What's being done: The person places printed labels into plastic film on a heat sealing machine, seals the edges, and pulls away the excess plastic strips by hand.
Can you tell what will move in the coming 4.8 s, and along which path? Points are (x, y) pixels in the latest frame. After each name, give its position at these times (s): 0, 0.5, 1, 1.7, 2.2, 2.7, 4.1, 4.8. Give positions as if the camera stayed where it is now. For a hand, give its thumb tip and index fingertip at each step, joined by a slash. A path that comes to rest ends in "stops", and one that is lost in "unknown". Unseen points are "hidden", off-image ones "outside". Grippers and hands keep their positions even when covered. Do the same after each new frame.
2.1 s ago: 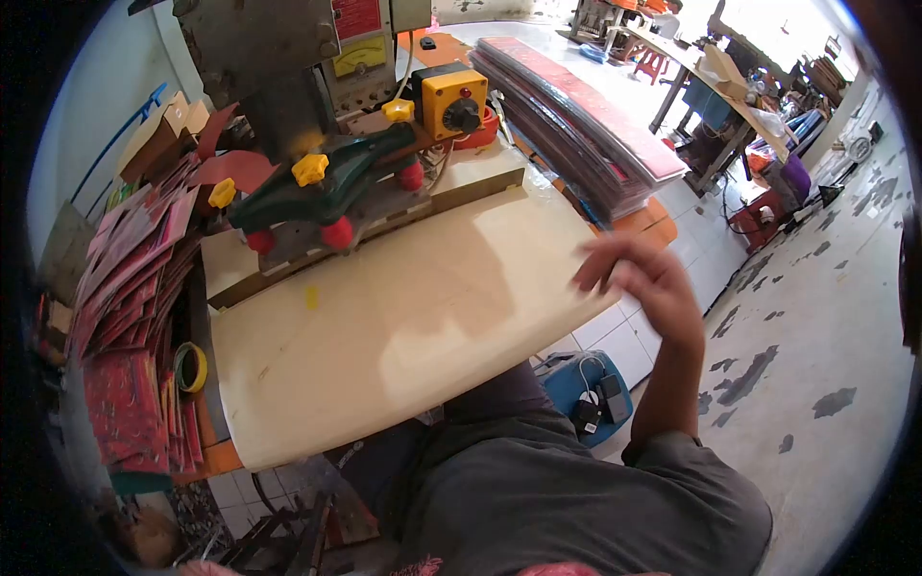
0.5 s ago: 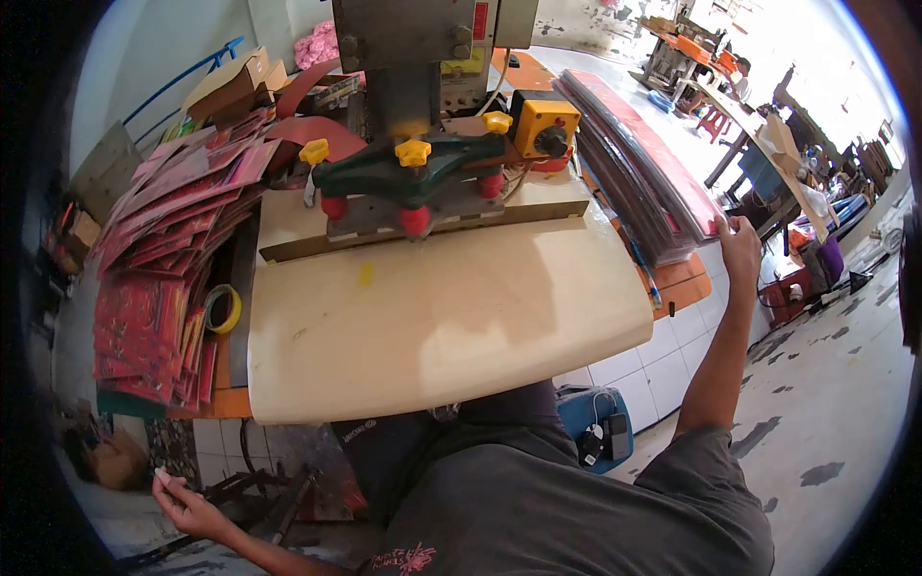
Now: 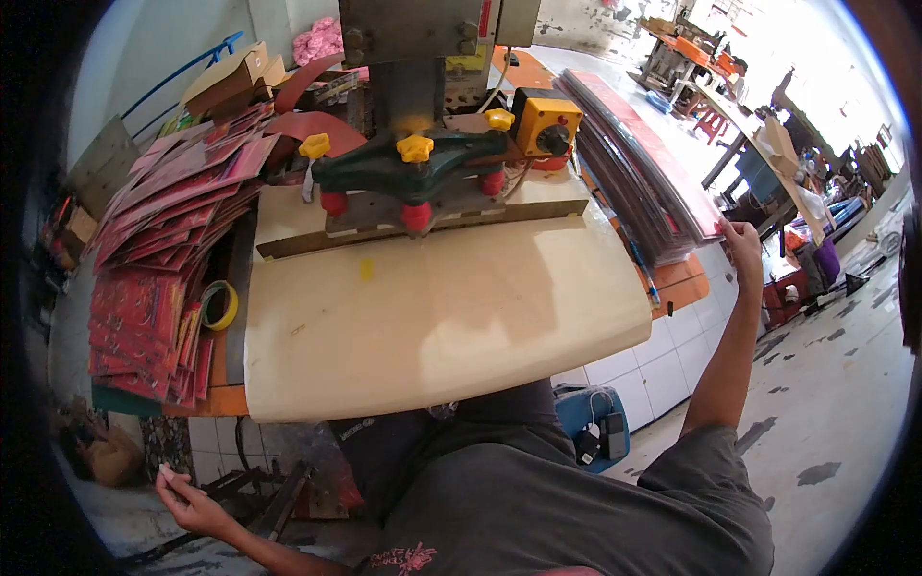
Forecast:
long red printed label in clear plastic film: (655, 147) (652, 147) (664, 150) (669, 143) (711, 144) (680, 144) (466, 319) (459, 328)
left hand: (166, 473)/(160, 463) (184, 462)/(178, 453) (188, 457)/(186, 451) (203, 444)/(198, 435) (219, 434)/(218, 425) (260, 413)/(278, 405) (242, 400)/(246, 389) (236, 406)/(239, 396)
right hand: (719, 218)/(727, 231) (722, 215)/(731, 229) (731, 210)/(734, 218) (734, 203)/(735, 197) (788, 266)/(787, 255) (779, 319)/(774, 304) (680, 257)/(664, 250) (680, 264)/(667, 260)

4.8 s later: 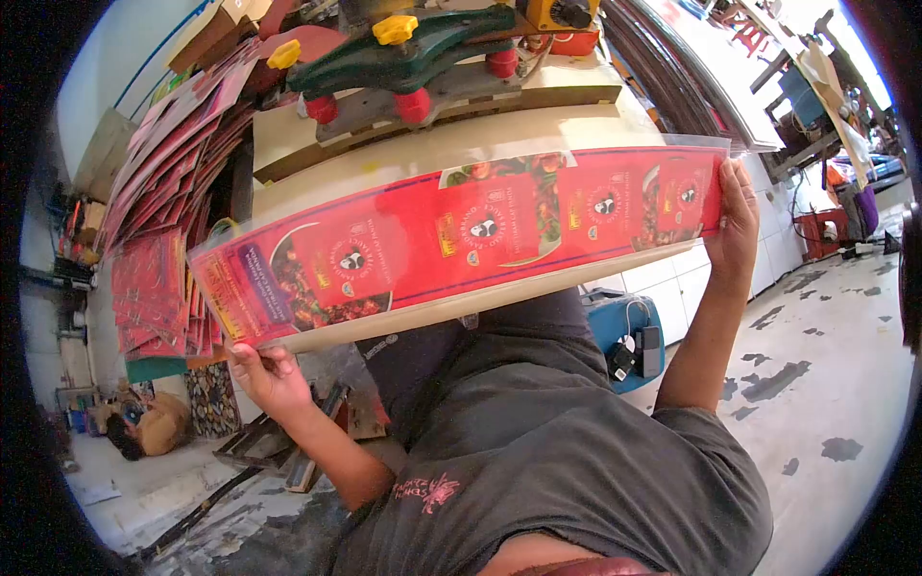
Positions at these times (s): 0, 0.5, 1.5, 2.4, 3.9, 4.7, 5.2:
long red printed label in clear plastic film: (468, 230) (471, 234) (491, 210) (497, 205) (453, 152) (425, 163) (420, 156)
left hand: (238, 349)/(242, 337) (232, 369)/(228, 342) (242, 343)/(238, 325) (244, 340)/(243, 326) (278, 206)/(271, 205) (271, 207)/(265, 212) (272, 207)/(268, 203)
right hand: (733, 167)/(717, 160) (725, 168)/(709, 162) (695, 172)/(673, 154) (710, 173)/(687, 153) (613, 129)/(608, 120) (607, 125)/(607, 116) (607, 124)/(610, 116)

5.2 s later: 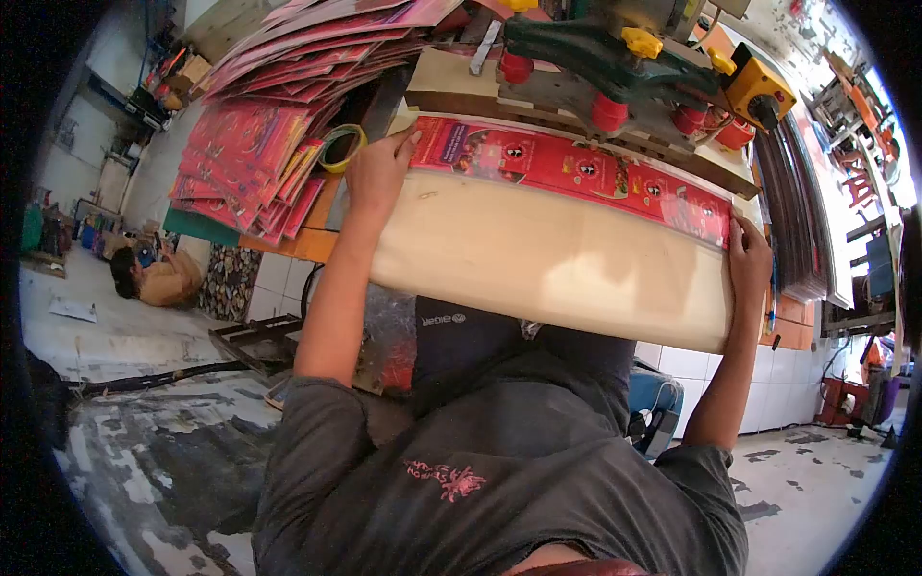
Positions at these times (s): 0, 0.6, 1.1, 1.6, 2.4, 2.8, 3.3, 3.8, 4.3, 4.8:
long red printed label in clear plastic film: (581, 167) (580, 170) (580, 169) (575, 170) (596, 176) (583, 170) (591, 174) (593, 172) stops

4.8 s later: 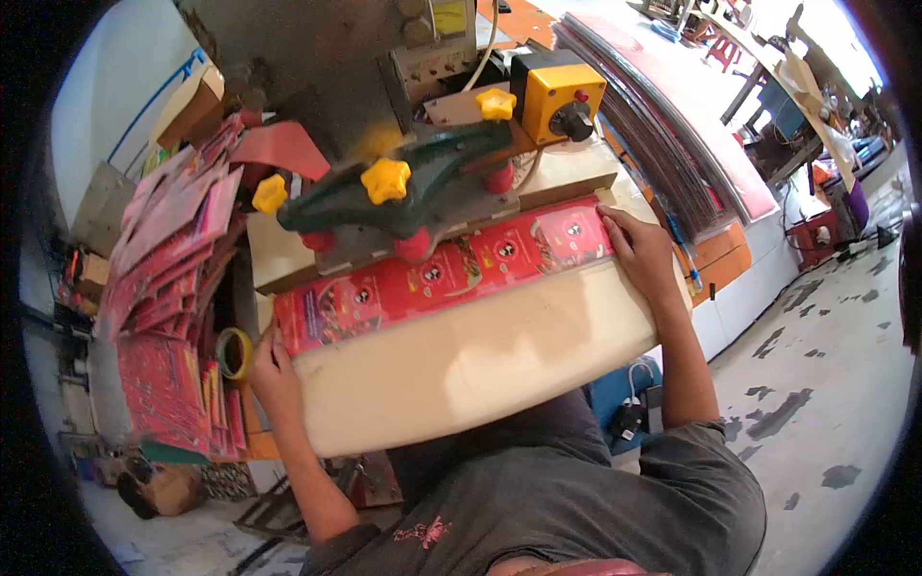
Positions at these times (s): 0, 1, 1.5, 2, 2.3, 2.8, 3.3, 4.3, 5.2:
long red printed label in clear plastic film: (439, 275) (426, 284) (434, 283) (423, 290) (422, 289) (434, 285) (434, 285) (428, 288) (434, 279)
right hand: (608, 223)/(604, 211) (610, 226)/(607, 214) (611, 231)/(610, 218) (614, 240)/(610, 224) (613, 239)/(610, 223) (617, 240)/(612, 225) (616, 240)/(612, 226) (616, 240)/(612, 226) (602, 226)/(603, 207)

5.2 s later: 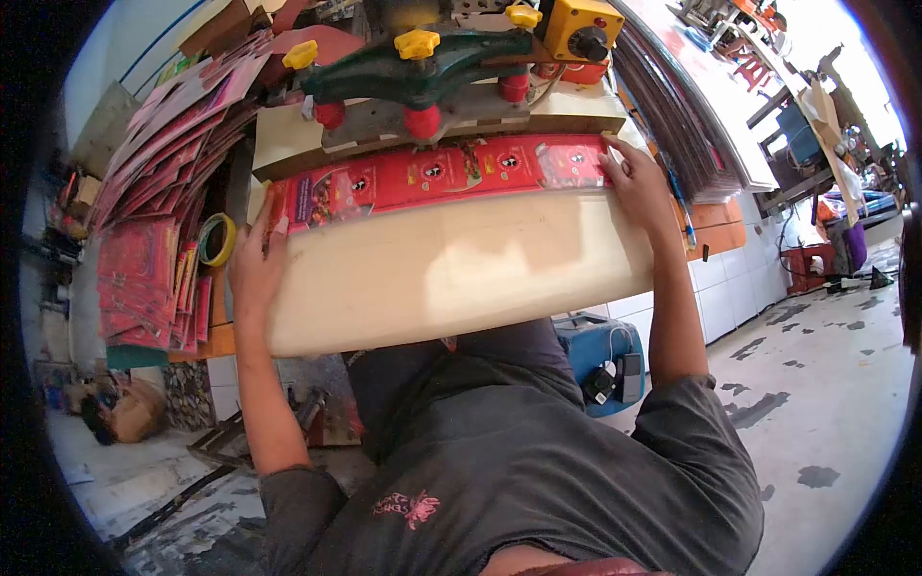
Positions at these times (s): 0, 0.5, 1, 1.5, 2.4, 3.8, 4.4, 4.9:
long red printed label in clear plastic film: (435, 171) (433, 173) (431, 176) (438, 190) (424, 383) (420, 393) (379, 402) (504, 345)
thin clear plastic strip: hidden hidden hidden hidden hidden hidden (329, 334) (285, 377)
left hand: (279, 223)/(268, 200) (282, 226)/(272, 202) (282, 220)/(266, 206) (251, 229)/(243, 220) (253, 338)/(243, 316) (430, 272)/(425, 264) (271, 323)/(261, 319) (172, 392)/(168, 393)
right hand: (606, 158)/(608, 145) (603, 151)/(604, 143) (605, 149)/(610, 128) (619, 154)/(634, 128) (553, 290)/(525, 274) (489, 311)/(474, 296) (490, 355)/(463, 327) (751, 236)/(732, 212)

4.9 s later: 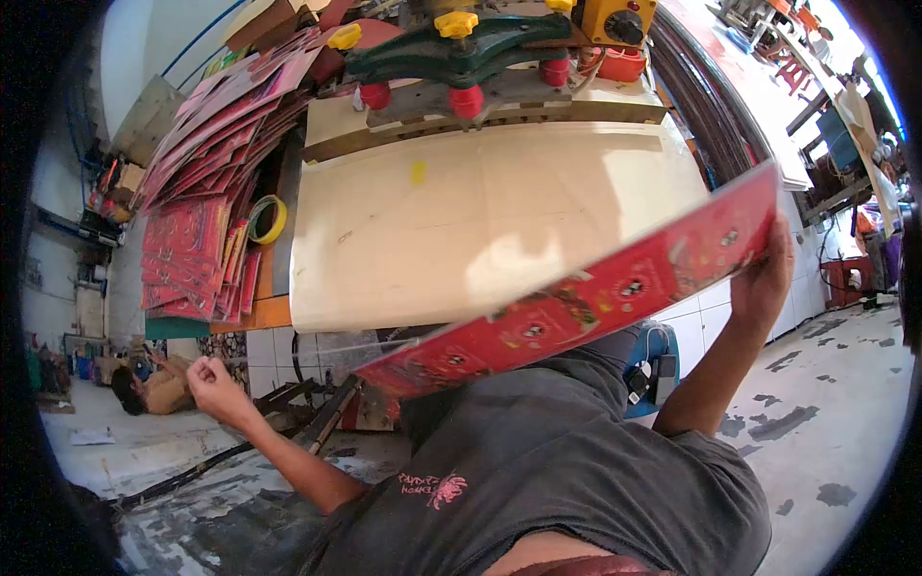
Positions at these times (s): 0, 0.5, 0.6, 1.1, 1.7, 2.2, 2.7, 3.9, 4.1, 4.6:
long red printed label in clear plastic film: (540, 328) (636, 338) (675, 340) (673, 313) (677, 304) (679, 290) (647, 264) (476, 264) (461, 265) (452, 268)
thin clear plastic strip: (324, 353) (341, 382) (322, 403) hidden hidden hidden hidden hidden hidden hidden
left hand: (210, 358)/(206, 360) (222, 383)/(221, 388) (229, 393)/(229, 397) (268, 379)/(265, 385) (250, 326)/(247, 321) (570, 357)/(567, 293) (547, 342)/(549, 312) (438, 319)/(436, 318) (430, 314)/(426, 319) (418, 309)/(413, 304)
right hand: (781, 229)/(763, 205) (846, 271)/(838, 250) (856, 285)/(853, 271) (843, 270)/(856, 258) (848, 262)/(840, 245) (833, 235)/(814, 210) (761, 198)/(745, 176) (493, 266)/(489, 247) (481, 280)/(476, 262) (472, 295)/(468, 277)

